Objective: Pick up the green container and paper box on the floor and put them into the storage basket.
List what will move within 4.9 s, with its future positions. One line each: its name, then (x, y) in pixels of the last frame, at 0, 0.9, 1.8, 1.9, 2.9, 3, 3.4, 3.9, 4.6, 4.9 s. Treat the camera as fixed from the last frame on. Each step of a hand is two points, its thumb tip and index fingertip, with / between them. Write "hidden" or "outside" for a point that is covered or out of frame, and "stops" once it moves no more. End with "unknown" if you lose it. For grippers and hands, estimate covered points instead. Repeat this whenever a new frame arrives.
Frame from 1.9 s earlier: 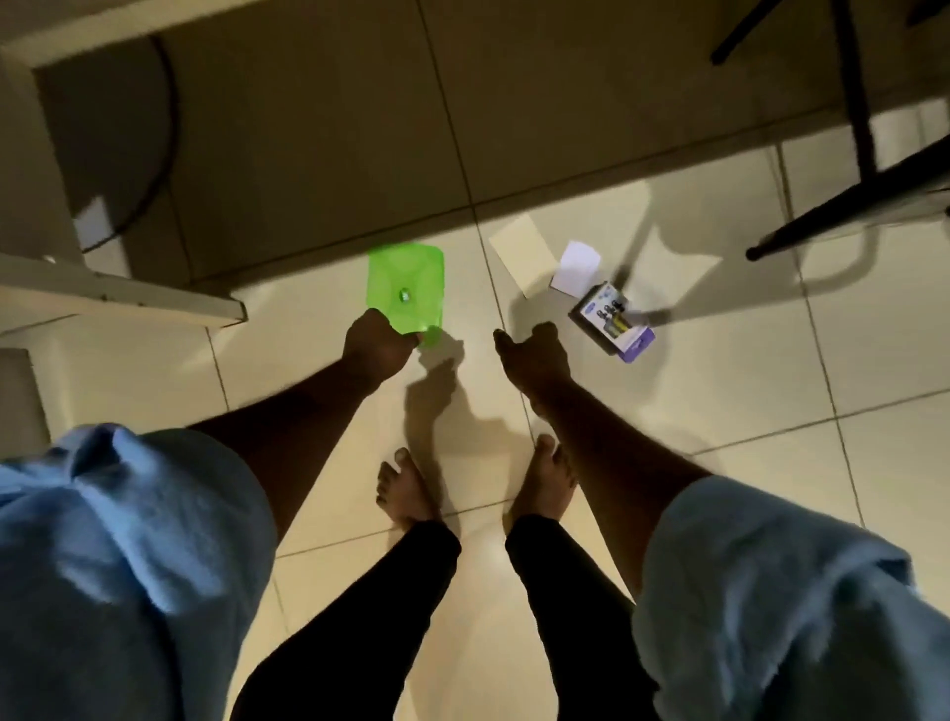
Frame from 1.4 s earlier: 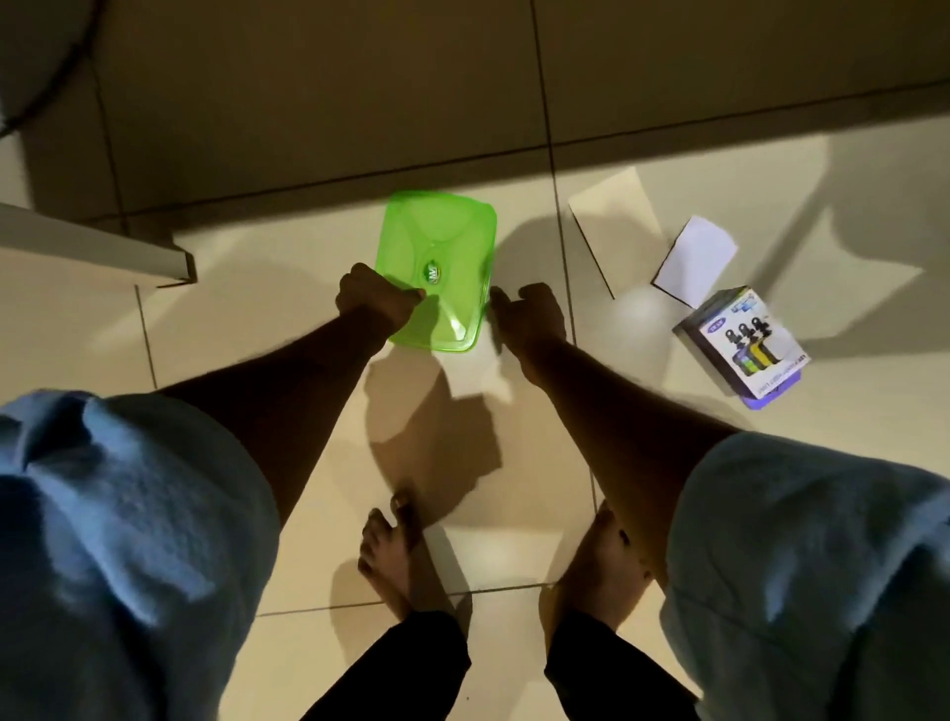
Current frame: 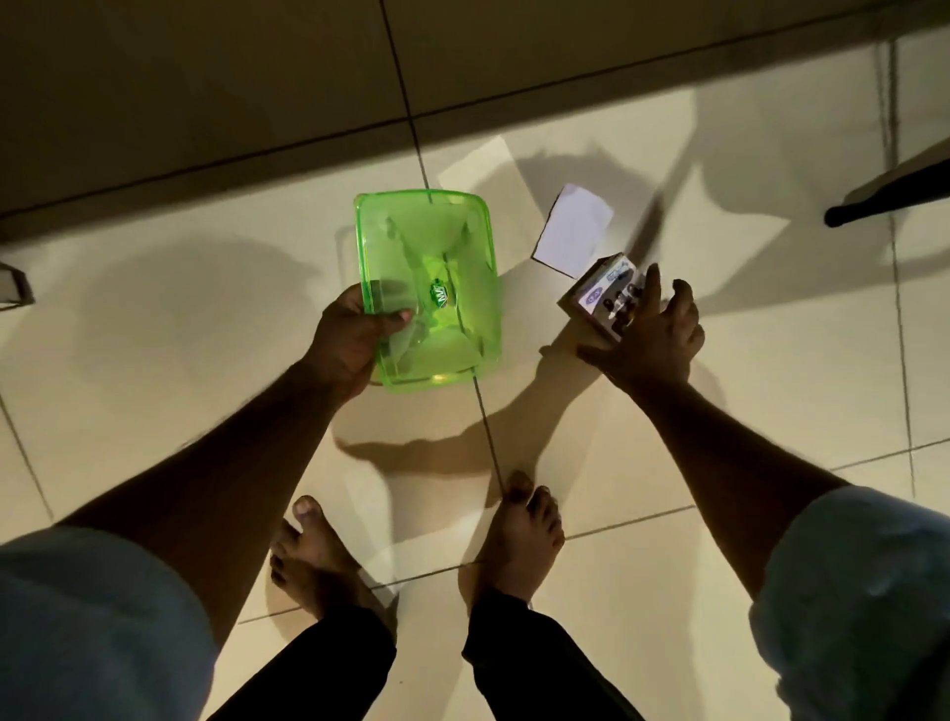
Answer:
green plastic container lid: (429, 288) (376, 250) (344, 228) (342, 233) (323, 255) (320, 253) (325, 248) (300, 254) hidden hidden
white and purple product box: (612, 297) (412, 273) (321, 241) (319, 241) (291, 266) (288, 266) (293, 263) (269, 279) hidden hidden
beige envelope: (493, 193) (493, 193) (493, 193) (493, 193) (493, 193) (493, 193) (496, 219) (478, 137) hidden hidden
white paper slip: (573, 230) (573, 230) (573, 230) (571, 219) (486, 200) (480, 200) (488, 211) (468, 123) hidden hidden
left hand: (410, 321)/(406, 292) (378, 279)/(404, 265) (335, 251)/(333, 224) (331, 251)/(330, 225) (299, 270)/(301, 248) (297, 272)/(298, 251) (300, 270)/(300, 246) (272, 285)/(274, 251) unknown
right hand: (576, 350)/(657, 273) (389, 320)/(458, 253) (551, 221)/(613, 232) (550, 228)/(615, 241) (483, 227)/(526, 205) (485, 227)/(538, 201) (479, 230)/(533, 226) (434, 165)/(485, 140) unknown

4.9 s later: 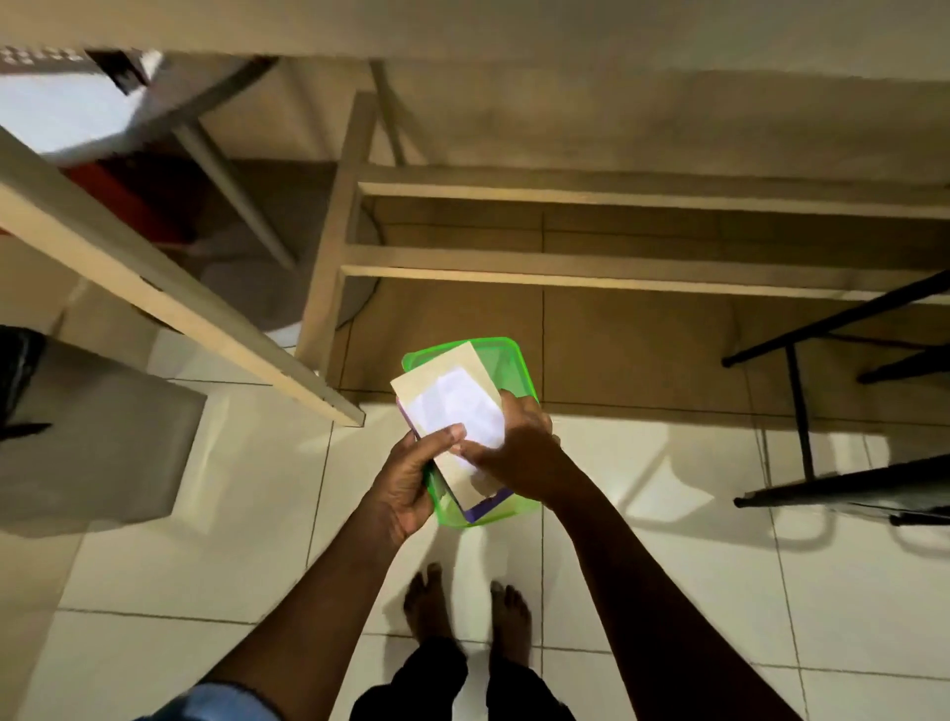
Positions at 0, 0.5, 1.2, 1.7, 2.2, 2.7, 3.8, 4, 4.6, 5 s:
green plastic container lid: (490, 416) (342, 519) outside outside outside outside outside outside outside outside
white and purple product box: (457, 488) (316, 686) outside hidden outside hidden outside outside outside outside
beige envelope: (456, 422) (306, 478) outside outside outside outside outside outside outside outside
white paper slip: (454, 413) (277, 501) outside outside outside outside outside outside outside outside
left hand: (462, 437)/(468, 416) (286, 522)/(308, 477) outside outside outside outside outside outside outside outside
right hand: (452, 443)/(492, 402) (335, 432)/(432, 376) outside outside outside outside outside outside outside outside

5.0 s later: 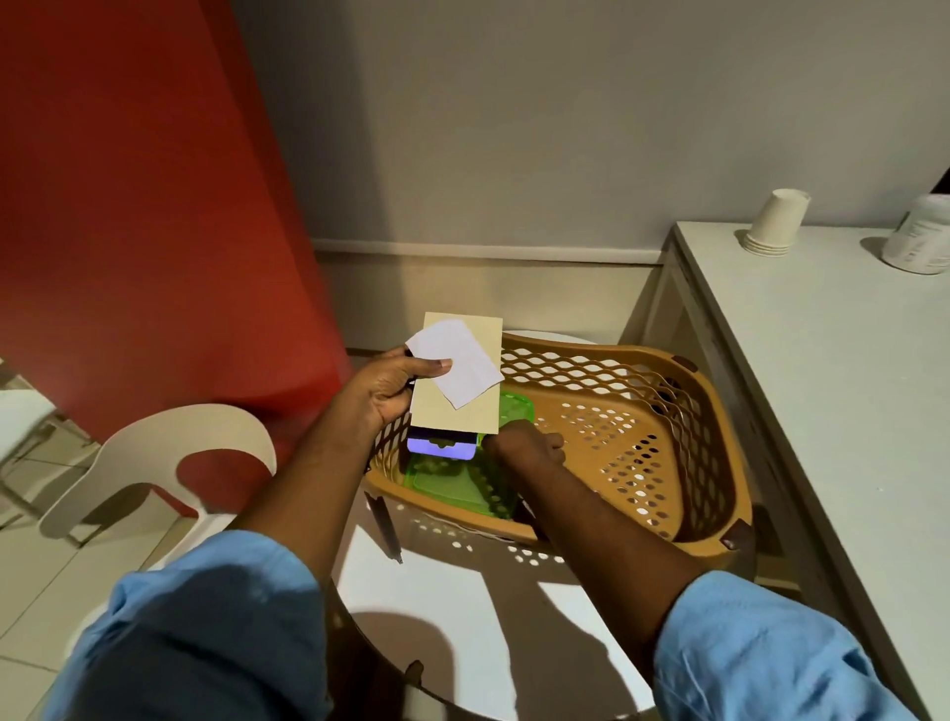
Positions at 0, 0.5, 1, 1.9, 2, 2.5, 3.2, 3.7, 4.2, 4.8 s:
white and purple product box: (442, 440) (484, 439) (539, 427) (561, 426) (562, 425) (579, 453) stops
beige envelope: (457, 376) (483, 379) (507, 385) (489, 384) (491, 390) (531, 395) (607, 415) (638, 450) (634, 469) (634, 469)
white paper slip: (454, 361) (473, 363) (490, 367) (473, 369) (473, 374) (509, 380) (552, 399) (540, 402) (550, 429) (563, 494)
left hand: (445, 375)/(447, 350) (473, 376)/(474, 359) (489, 379)/(482, 362) (468, 379)/(464, 360) (470, 383)/(466, 365) (501, 392)/(500, 370) (543, 406)/(542, 387) (533, 410)/(525, 399) (544, 428)/(538, 410) (564, 484)/(569, 458)
right hand: (487, 449)/(505, 454) (516, 369)/(510, 387) (515, 382)/(519, 386) (566, 415)/(566, 420) (560, 417)/(568, 422) (589, 382)/(600, 396) (631, 400)/(638, 401) (666, 430)/(667, 425) (625, 406)/(629, 406) (593, 483)/(596, 468)

